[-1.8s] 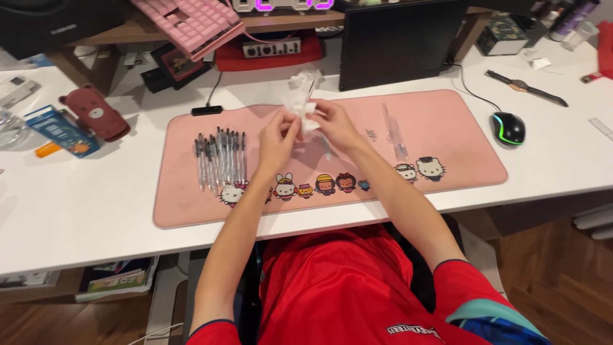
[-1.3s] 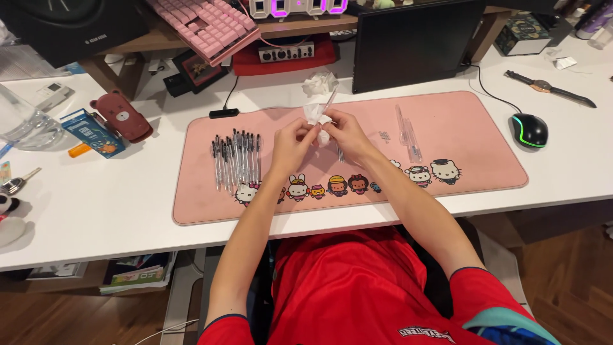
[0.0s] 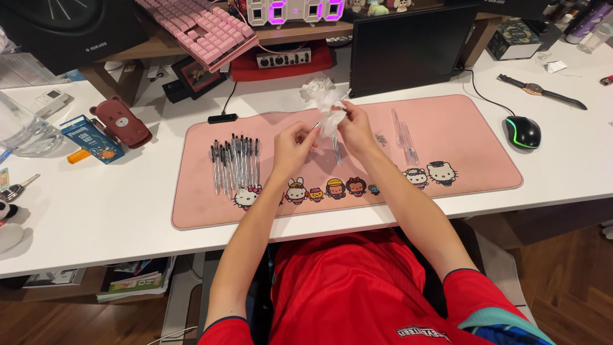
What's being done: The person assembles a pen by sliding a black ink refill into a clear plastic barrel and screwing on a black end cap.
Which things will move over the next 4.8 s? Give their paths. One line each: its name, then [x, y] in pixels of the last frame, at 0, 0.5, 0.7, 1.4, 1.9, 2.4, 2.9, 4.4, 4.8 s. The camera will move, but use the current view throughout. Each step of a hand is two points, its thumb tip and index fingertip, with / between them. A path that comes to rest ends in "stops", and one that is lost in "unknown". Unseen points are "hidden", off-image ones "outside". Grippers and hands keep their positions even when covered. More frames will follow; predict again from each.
crumpled white tissue: [330, 112] [317, 118] [322, 117] [318, 117] [324, 116] [326, 117] [329, 116] [324, 115] [331, 113]
clear plastic pen barrel: [329, 112] [327, 113] [329, 110] [330, 112] [328, 113] [306, 127] [286, 114] [327, 124] [326, 125]
left hand: [319, 130]/[318, 136] [316, 129]/[313, 136] [319, 129]/[316, 136] [315, 129]/[312, 133] [313, 127]/[310, 130] [315, 129]/[309, 119] [285, 110]/[290, 108] [319, 130]/[323, 135] [318, 131]/[323, 136]
right hand: [332, 109]/[330, 104] [315, 122]/[314, 117] [319, 118]/[318, 113] [316, 123]/[316, 119] [324, 114]/[324, 111] [330, 113]/[328, 109] [334, 112]/[332, 108] [323, 118]/[323, 115] [331, 112]/[330, 110]

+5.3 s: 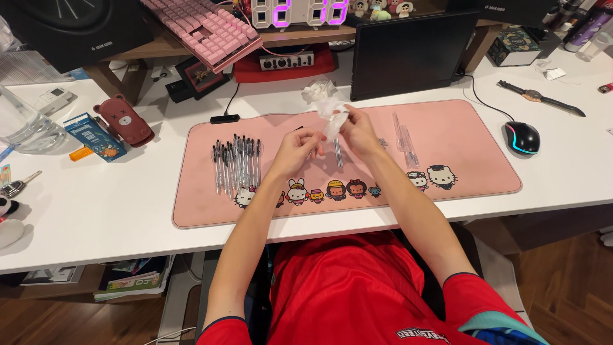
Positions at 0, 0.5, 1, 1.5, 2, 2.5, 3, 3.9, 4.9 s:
crumpled white tissue: [333, 116] [327, 118] [332, 115] [334, 115] [332, 115] [333, 116] [324, 126] [321, 122] [365, 96]
clear plastic pen barrel: [329, 127] [327, 126] [326, 125] [327, 125] [325, 126] [305, 121] [291, 117] [316, 127] [323, 124]
left hand: [322, 134]/[326, 138] [320, 135]/[325, 139] [320, 137]/[320, 137] [323, 137]/[320, 138] [324, 138]/[322, 137] [307, 124]/[303, 118] [296, 116]/[301, 113] [314, 129]/[315, 128] [317, 133]/[318, 134]
right hand: [332, 116]/[331, 114] [328, 120]/[328, 119] [333, 113]/[332, 112] [335, 111]/[337, 113] [333, 111]/[333, 113] [334, 111]/[333, 112] [323, 121]/[323, 120] [323, 121]/[321, 121] [371, 93]/[369, 87]

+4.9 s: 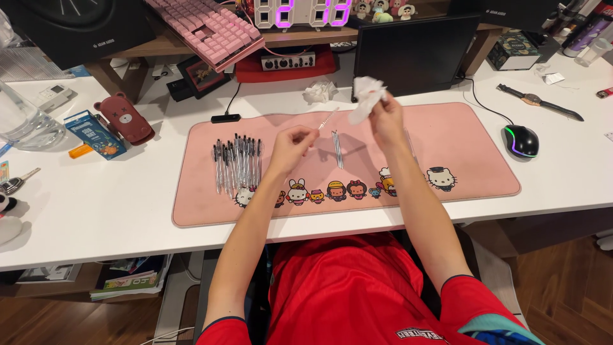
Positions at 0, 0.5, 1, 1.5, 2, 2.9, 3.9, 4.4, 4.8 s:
crumpled white tissue: [366, 97] [370, 101] [326, 98] stops
clear plastic pen barrel: [324, 124] [294, 126] [291, 126] [297, 132] [298, 133] [313, 140] stops
left hand: [318, 133]/[318, 134] [304, 126]/[300, 120] [290, 116]/[295, 117] [296, 118]/[300, 119] [298, 119]/[302, 120] [318, 133]/[323, 134] [318, 131]/[325, 134] [321, 134]/[325, 133] [322, 136]/[323, 134]
right hand: [371, 94]/[369, 88] [374, 103]/[382, 92] [351, 98]/[349, 88] [389, 139]/[390, 137] [390, 141]/[390, 137] [328, 114]/[329, 108] [330, 114]/[323, 114] stops

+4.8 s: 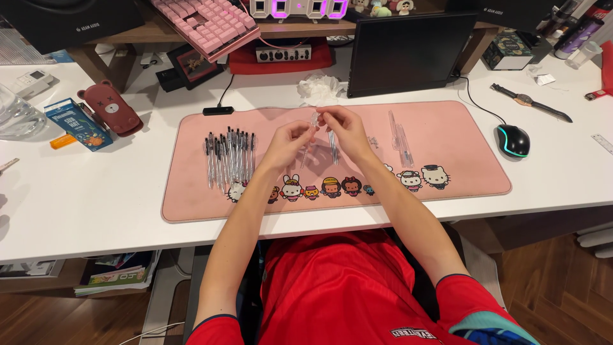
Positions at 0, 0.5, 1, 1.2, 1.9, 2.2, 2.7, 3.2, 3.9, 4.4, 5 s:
crumpled white tissue: [324, 93] [324, 93] [324, 93] [324, 93] [324, 93] [317, 94] [319, 95] [342, 82] [315, 115] [318, 113] [329, 107]
clear plastic pen barrel: [307, 139] [311, 157] [306, 165] stops
thin ink refill: hidden [332, 146] [334, 146] [333, 145] [308, 117] [296, 110] [296, 110] [302, 116] [319, 110] [321, 112] [318, 133]
small pen tip cap: [317, 113] [312, 135] [307, 145] [307, 145] [307, 145] [307, 145] [307, 145] [307, 145] hidden hidden hidden
left hand: [319, 131]/[320, 130] [318, 149]/[314, 127] [317, 153]/[316, 140] [319, 148]/[314, 138] [309, 127]/[314, 128] [300, 122]/[306, 123] [300, 122]/[305, 124] [308, 127]/[306, 119] [317, 127]/[315, 131] [317, 128]/[317, 131] [313, 124]/[325, 120]
right hand: [324, 113]/[318, 108] [333, 133]/[340, 133] [338, 138]/[344, 139] [337, 135]/[344, 138] [309, 107]/[309, 108] [321, 107]/[320, 87] [323, 109]/[326, 101] [342, 87]/[343, 77] [314, 124]/[310, 115] [316, 118]/[314, 112] [332, 109]/[327, 109]

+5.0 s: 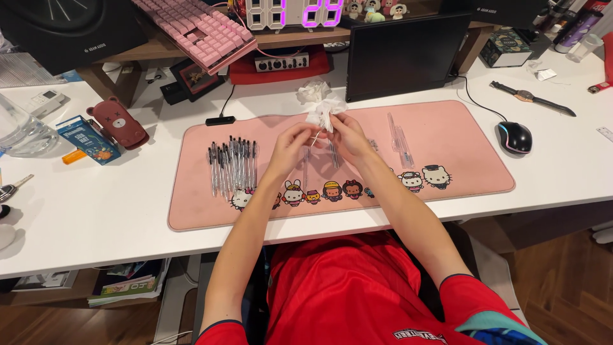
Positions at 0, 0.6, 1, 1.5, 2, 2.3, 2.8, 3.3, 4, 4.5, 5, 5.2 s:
crumpled white tissue: [326, 111] [326, 111] [333, 107] [313, 121] [334, 102] [330, 108] [317, 120] [316, 119] [352, 100] [317, 120] [326, 110] [325, 113]
thin ink refill: [316, 137] [313, 140] [311, 124] [307, 151] [322, 131] [311, 124] [319, 115] [316, 120] [315, 124] [316, 125] [318, 137] [317, 142]
left hand: [310, 129]/[321, 124] [323, 138]/[326, 128] [305, 125]/[308, 122] [317, 136]/[317, 140] [319, 143]/[323, 146] [310, 131]/[314, 132] [315, 133]/[317, 135] [317, 139]/[318, 139] [311, 135]/[314, 136] [318, 138]/[319, 140] [310, 134]/[315, 125] [317, 143]/[328, 132]
right hand: [329, 113]/[325, 113] [331, 111]/[328, 112] [338, 106]/[335, 105] [312, 128]/[309, 119] [336, 108]/[333, 105] [332, 113]/[330, 109] [315, 122]/[314, 122] [313, 126]/[313, 116] [346, 106]/[361, 99] [318, 129]/[323, 113] [325, 117]/[332, 108] [327, 120]/[330, 116]

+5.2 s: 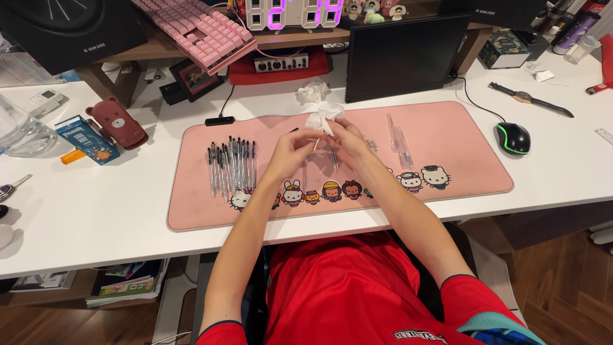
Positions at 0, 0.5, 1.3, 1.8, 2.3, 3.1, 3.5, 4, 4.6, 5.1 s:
crumpled white tissue: [324, 114] [327, 113] [318, 121] [327, 113] [336, 106] [319, 122] [327, 114] [335, 109] [342, 107] [330, 91]
thin ink refill: [316, 143] [317, 133] [313, 134] [320, 128] [308, 116] [315, 131] [319, 130] [321, 128] [314, 117] [308, 116]
left hand: [316, 144]/[327, 133] [317, 137]/[319, 129] [314, 132]/[315, 140] [317, 137]/[320, 140] [304, 127]/[312, 129] [314, 132]/[316, 141] [315, 135]/[318, 140] [315, 136]/[317, 142] [308, 130]/[311, 134] [305, 127]/[308, 131]
right hand: [326, 121]/[329, 117] [329, 116]/[334, 116] [314, 132]/[317, 111] [326, 121]/[332, 105] [332, 112]/[340, 102] [320, 132]/[323, 119] [326, 122]/[331, 109] [331, 114]/[341, 101] [342, 111]/[349, 102] [337, 97]/[341, 87]

